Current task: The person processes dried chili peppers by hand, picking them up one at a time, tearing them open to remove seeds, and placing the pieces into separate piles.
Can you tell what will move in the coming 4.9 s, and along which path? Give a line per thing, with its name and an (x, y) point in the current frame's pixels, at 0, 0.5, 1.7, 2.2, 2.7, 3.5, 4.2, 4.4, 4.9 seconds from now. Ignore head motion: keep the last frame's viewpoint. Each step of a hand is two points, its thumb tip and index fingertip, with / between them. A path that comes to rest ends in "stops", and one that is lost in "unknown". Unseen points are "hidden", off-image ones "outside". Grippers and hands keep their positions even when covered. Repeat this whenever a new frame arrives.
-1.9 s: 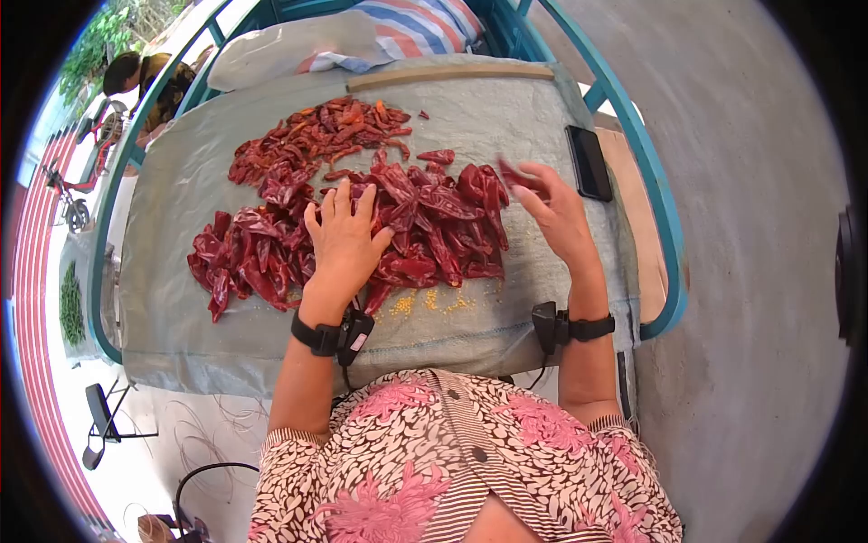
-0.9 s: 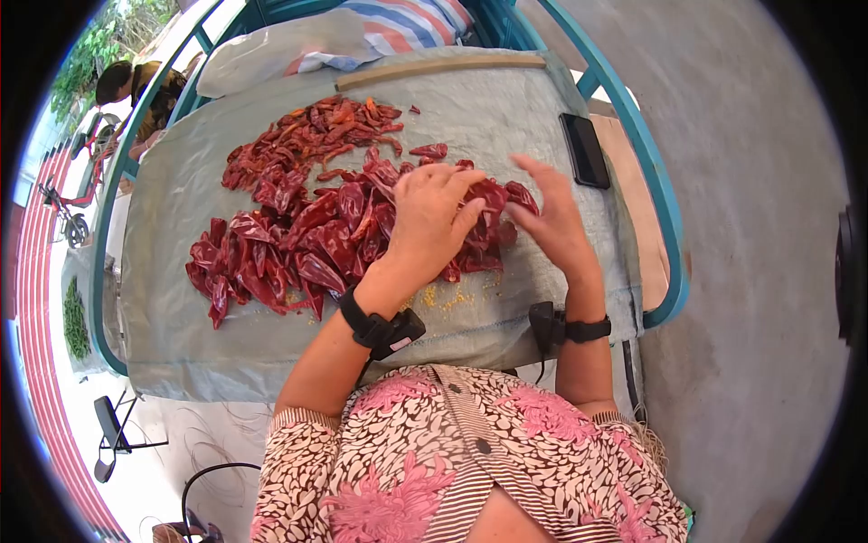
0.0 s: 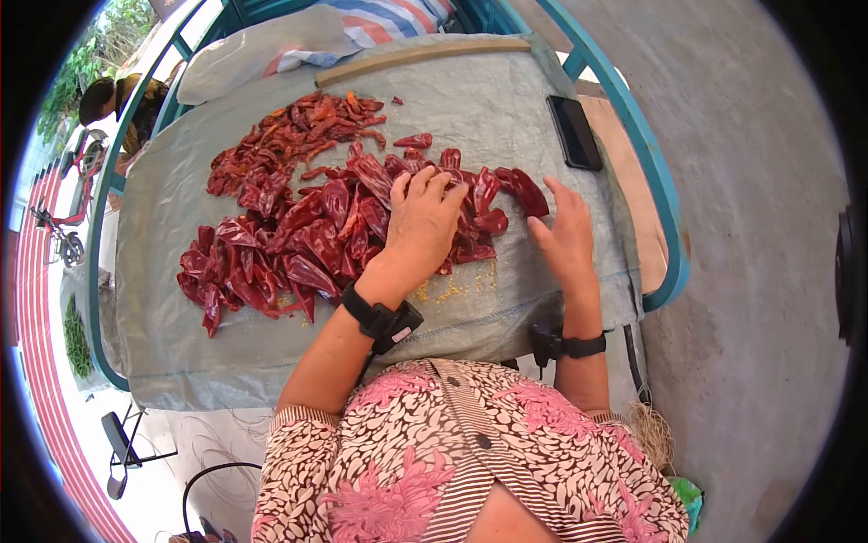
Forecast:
dark red dried chili: (529, 193) (535, 191) (551, 201) (551, 201) hidden hidden hidden hidden hidden
short dried red chili: hidden hidden (450, 160) (451, 156) (492, 125) (469, 132) (488, 136) stops
dark red dried chili: hidden hidden hidden hidden (473, 204) (473, 204) (507, 190) (503, 182) hidden
left hand: (452, 212)/(464, 181) (448, 213)/(450, 193) (447, 214)/(451, 191) (448, 217)/(450, 196) (446, 219)/(450, 198) (446, 218)/(449, 198) (444, 212)/(450, 200) (465, 227)/(473, 204) (474, 226)/(472, 207)
right hand: (540, 215)/(547, 180) (530, 207)/(531, 184) (485, 180)/(470, 154) (446, 166)/(462, 130) (486, 137)/(508, 95) (482, 131)/(471, 125) (507, 200)/(511, 153) (467, 222)/(467, 194) (529, 208)/(537, 185)

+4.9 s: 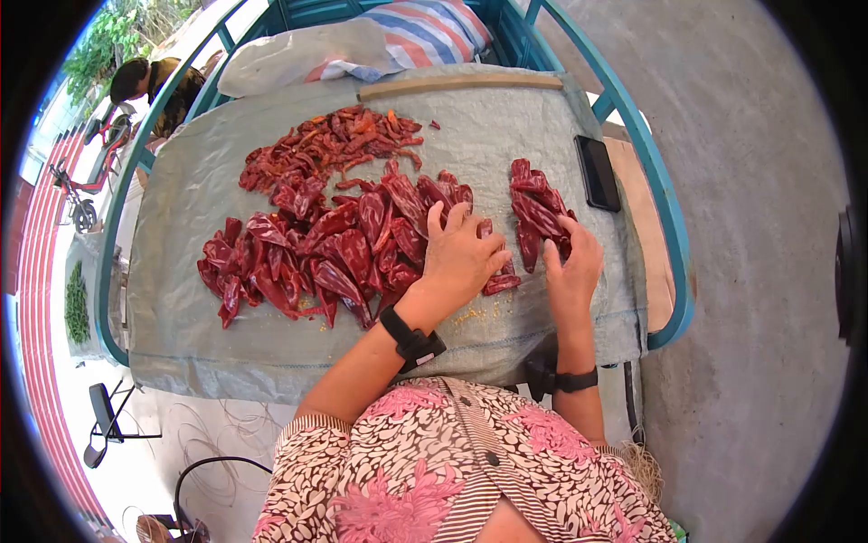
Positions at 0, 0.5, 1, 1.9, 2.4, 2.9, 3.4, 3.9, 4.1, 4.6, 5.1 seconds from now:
dried red chili with pale patch: (500, 284) (500, 284) (500, 284) (512, 284) (507, 235) (563, 225) (573, 231) stops
plump dark red dried chili: hidden (489, 234) (554, 228) (552, 236) hidden hidden hidden hidden hidden hidden hidden
left hand: (499, 253)/(499, 235) (495, 241)/(493, 227) (504, 273)/(511, 229) (503, 280)/(514, 251) (503, 234)/(524, 231) (482, 301)/(490, 286) (456, 244)/(449, 233) (491, 241)/(486, 204) (442, 220)/(443, 191) (388, 217)/(360, 185) (389, 216)/(361, 188)
right hand: (551, 241)/(561, 220) (507, 260)/(513, 229) (557, 247)/(572, 218) (519, 300)/(520, 276) (496, 271)/(501, 244) (531, 250)/(537, 227) (461, 245)/(469, 201) (532, 218)/(537, 195) (492, 243)/(503, 209) (523, 241)/(526, 218) (480, 249)/(477, 231)

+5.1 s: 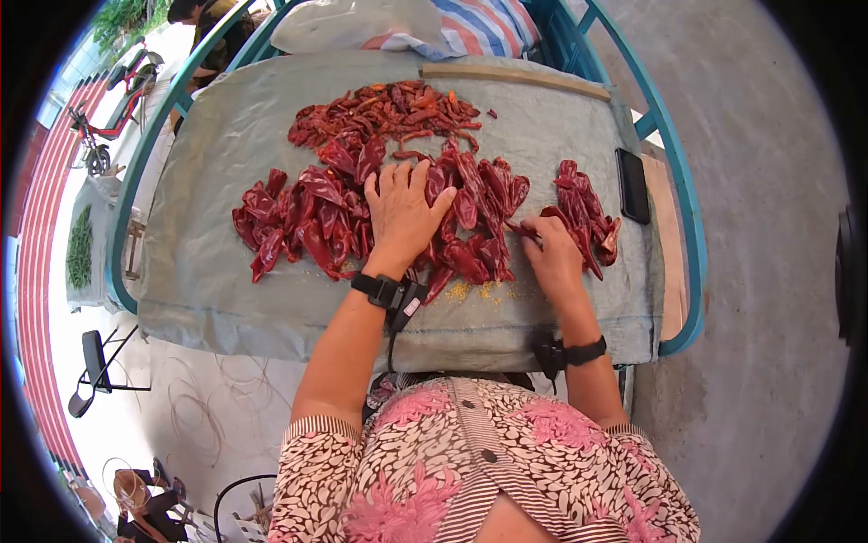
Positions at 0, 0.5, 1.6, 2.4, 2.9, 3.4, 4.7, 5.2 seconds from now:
right hand: (528, 238)/(527, 221) (516, 191)/(524, 162) (522, 193)/(528, 168) (488, 197)/(501, 180) (569, 206)/(588, 182) (531, 227)/(546, 196) (487, 221)/(487, 200) (538, 218)/(543, 193)

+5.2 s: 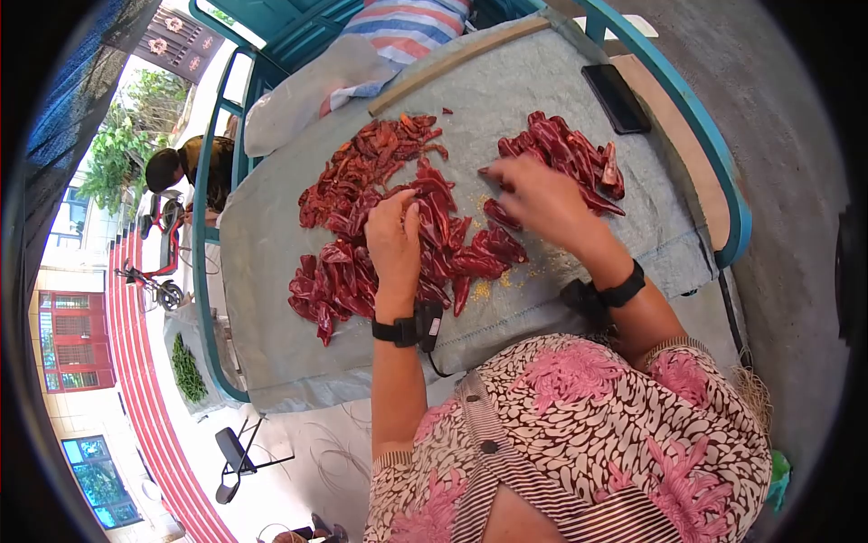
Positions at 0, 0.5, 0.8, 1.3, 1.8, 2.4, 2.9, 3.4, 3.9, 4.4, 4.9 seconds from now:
long dried red chili: hidden (465, 261) (470, 264) (496, 244) (485, 227) hidden hidden hidden hidden hidden hidden
left hand: (420, 208)/(410, 192) (463, 272)/(459, 253) (455, 270)/(454, 254) (478, 266)/(478, 244) (466, 298)/(449, 290) (485, 279)/(472, 272) (435, 267)/(425, 258) (412, 269)/(396, 253) (456, 271)/(439, 225) (485, 270)/(483, 250) (490, 275)/(484, 250)
right hand: (507, 198)/(499, 174) (509, 240)/(491, 222) (524, 206)/(518, 189) (536, 170)/(537, 149) (516, 255)/(492, 237) (496, 232)/(493, 204) (445, 227)/(443, 194) (417, 219)/(430, 197) (470, 202)/(481, 195) (537, 273)/(523, 260) (442, 203)/(428, 172)

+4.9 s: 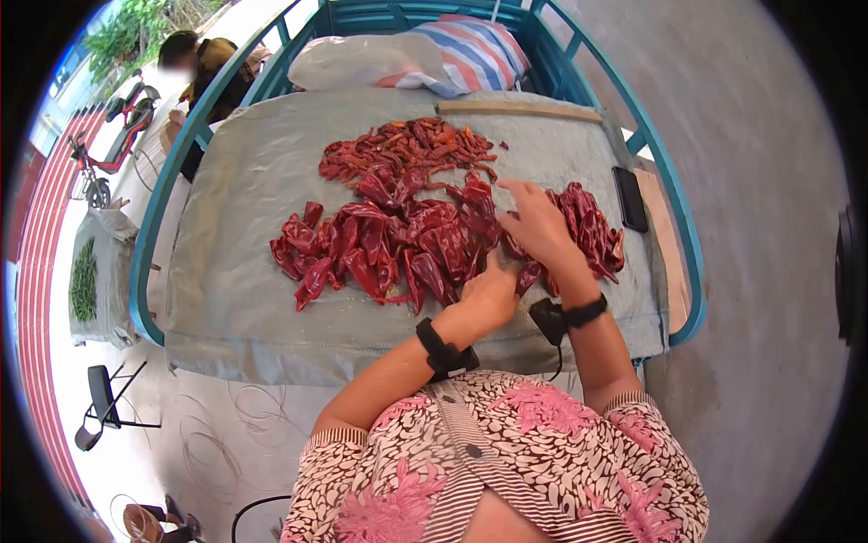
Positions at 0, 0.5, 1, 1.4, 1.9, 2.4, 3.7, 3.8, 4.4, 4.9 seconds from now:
broad glossy dried red chili: hidden hidden hidden hidden hidden hidden hidden hidden (433, 245) (440, 228)
left hand: (511, 296)/(510, 273) (507, 294)/(514, 281) (478, 274)/(481, 249) (479, 274)/(476, 257) (461, 256)/(449, 239) (465, 274)/(460, 243) (497, 312)/(499, 281) (489, 314)/(493, 285) (434, 262)/(430, 234) (441, 237)/(435, 234)
right hand: (503, 215)/(503, 184) (504, 202)/(507, 176) (568, 194)/(572, 174) (559, 191)/(563, 169) (494, 225)/(494, 197) (476, 216)/(471, 189) (494, 247)/(497, 217) (470, 254)/(474, 216) (492, 250)/(493, 216) (487, 259)/(478, 236)

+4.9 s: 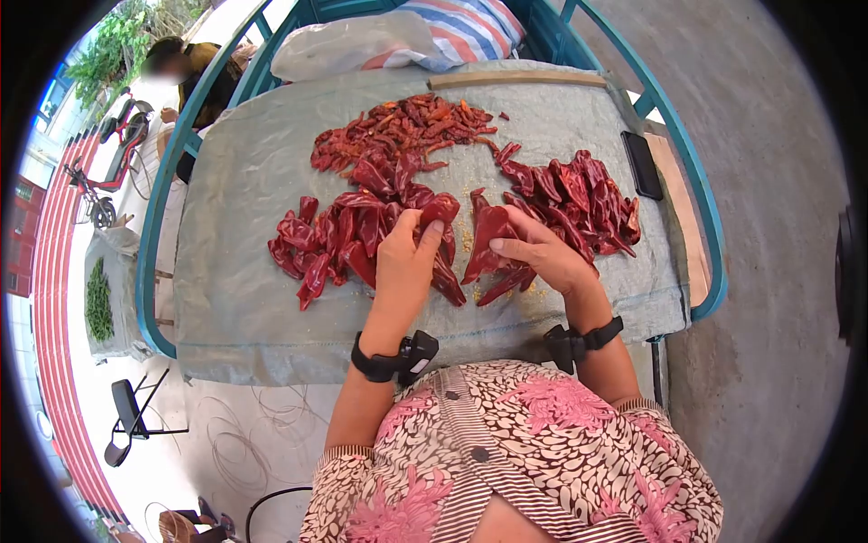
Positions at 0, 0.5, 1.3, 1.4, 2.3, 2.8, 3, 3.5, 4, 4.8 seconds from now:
broad glossy dried red chili: (438, 213) (458, 242) (482, 244) (478, 240) (443, 223) (433, 218) (435, 216) (504, 212) (490, 213) hidden
tapered dried red chili: hidden hidden (492, 204) (478, 197) (472, 175) stops
broad glossy dried red chili: hidden hidden hidden hidden hidden hidden hidden hidden (412, 256) (418, 223)
left hand: (439, 223)/(433, 220) (452, 250)/(458, 259) (479, 255)/(488, 247) (475, 254)/(484, 246) (442, 234)/(448, 233) (431, 229)/(435, 227) (431, 228)/(425, 222) (497, 264)/(497, 224) (416, 275)/(401, 252) (414, 254)/(401, 256)
right hand: (491, 243)/(480, 218) (475, 253)/(473, 233) (494, 235)/(483, 218) (503, 230)/(490, 216) (528, 228)/(521, 204) (525, 218)/(525, 186) (499, 252)/(487, 222) (565, 190)/(564, 174) (460, 267)/(453, 245) (451, 232)/(442, 205)

